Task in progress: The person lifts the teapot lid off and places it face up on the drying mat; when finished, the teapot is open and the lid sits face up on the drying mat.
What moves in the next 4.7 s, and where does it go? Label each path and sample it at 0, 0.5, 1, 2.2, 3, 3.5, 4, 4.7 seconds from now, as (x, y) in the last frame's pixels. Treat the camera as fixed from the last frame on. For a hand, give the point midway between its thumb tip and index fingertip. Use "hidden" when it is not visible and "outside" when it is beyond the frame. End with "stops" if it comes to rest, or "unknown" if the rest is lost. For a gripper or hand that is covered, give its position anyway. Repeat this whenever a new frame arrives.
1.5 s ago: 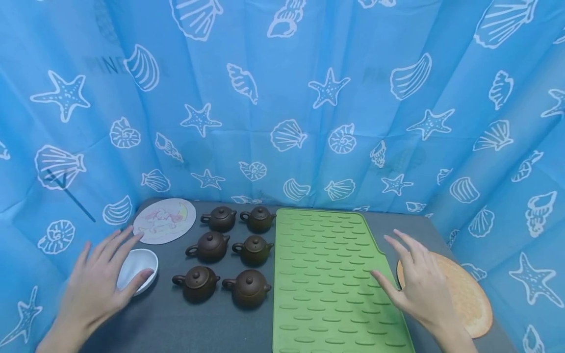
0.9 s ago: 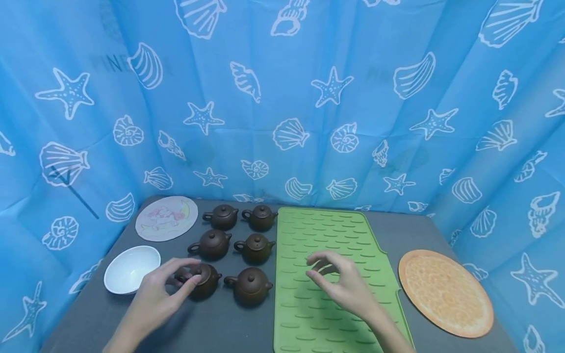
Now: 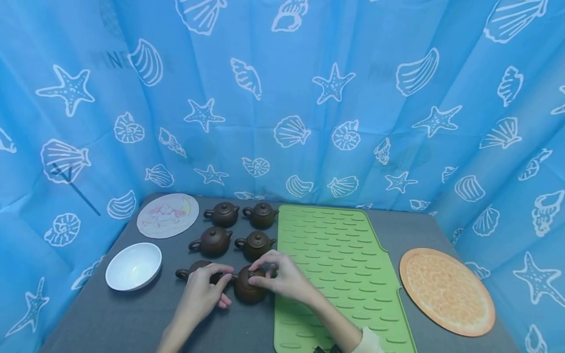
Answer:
brown clay teapot lid: (252, 277) (253, 275) (276, 261) (293, 272) stops
left hand: (239, 274) (238, 275) (239, 275) (238, 274) (239, 273) (241, 257) (242, 236) (245, 238)
right hand: (255, 276) (259, 271) (282, 255) (297, 272) (295, 273) (300, 253) (273, 237) (262, 237)

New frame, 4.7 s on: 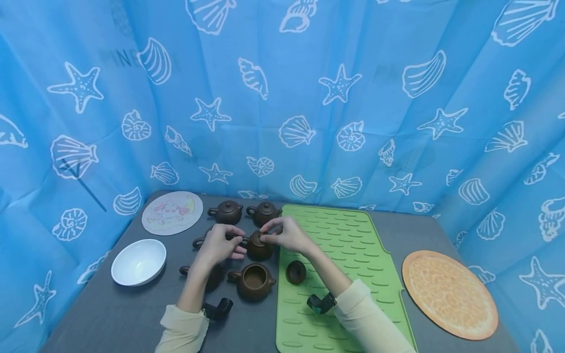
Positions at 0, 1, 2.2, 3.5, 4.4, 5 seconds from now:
brown clay teapot lid: (260, 238) (265, 233) (315, 246) (321, 273) stops
left hand: (249, 236) (250, 237) (250, 237) (251, 237) (248, 224) (250, 219)
right hand: (265, 236) (274, 231) (317, 247) (320, 275) (323, 269) (323, 274)

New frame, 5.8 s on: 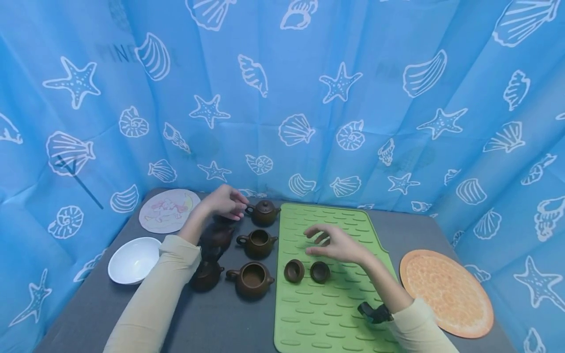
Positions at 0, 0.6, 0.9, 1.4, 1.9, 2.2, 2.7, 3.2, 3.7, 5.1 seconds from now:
brown clay teapot lid: (265, 206) (265, 206) (264, 206) (264, 205) (279, 202) (297, 208) (328, 228) (345, 261) (346, 274) (345, 274)
right hand: (310, 243) (276, 203) (271, 204) (269, 204) (286, 200) (307, 205) (337, 225) (348, 262) (349, 273) (344, 254)

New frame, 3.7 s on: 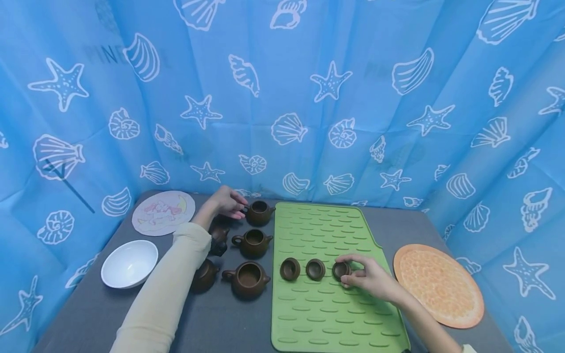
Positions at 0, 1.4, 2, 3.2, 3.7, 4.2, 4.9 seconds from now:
brown clay teapot lid: hidden hidden (223, 205) (220, 206) (220, 204) (225, 200) (255, 203)
left hand: (250, 206) (243, 204) (223, 205) (212, 207) stops
right hand: (344, 269) (339, 251) (293, 227) (227, 203) (225, 203) (230, 198) (261, 200)

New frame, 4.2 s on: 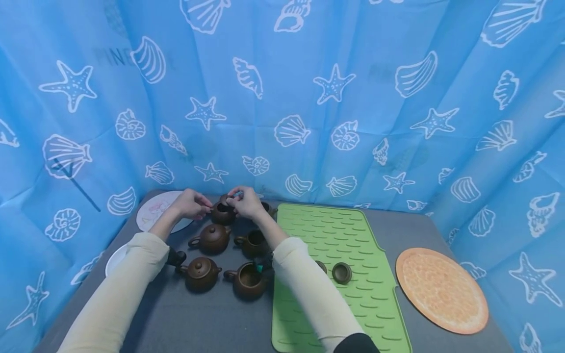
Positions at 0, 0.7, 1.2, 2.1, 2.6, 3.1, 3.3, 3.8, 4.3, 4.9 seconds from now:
brown clay teapot lid: (228, 200) (257, 204) (287, 218) (292, 242) stops
left hand: (215, 208) (215, 208) (214, 208) (207, 224) (203, 239) stops
right hand: (233, 199) (263, 201) (288, 215) (296, 241) (295, 244) (294, 244) (293, 243) (280, 225) (235, 226) (218, 230)

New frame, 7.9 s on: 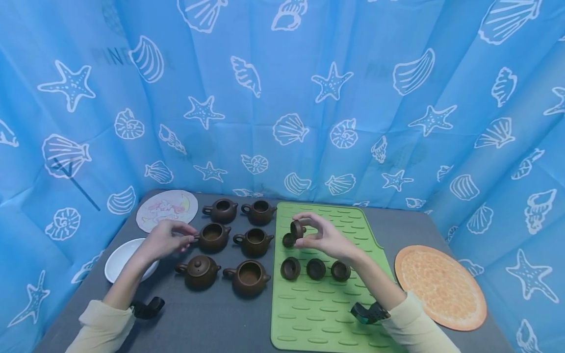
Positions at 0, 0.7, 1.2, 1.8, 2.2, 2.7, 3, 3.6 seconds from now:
brown clay teapot lid: (297, 229) (309, 232) (311, 238) stops
left hand: (200, 236) (192, 255) (189, 264) stops
right hand: (300, 231) (316, 232) (318, 237) (315, 240) (316, 227) (283, 233) (251, 244) (205, 262)

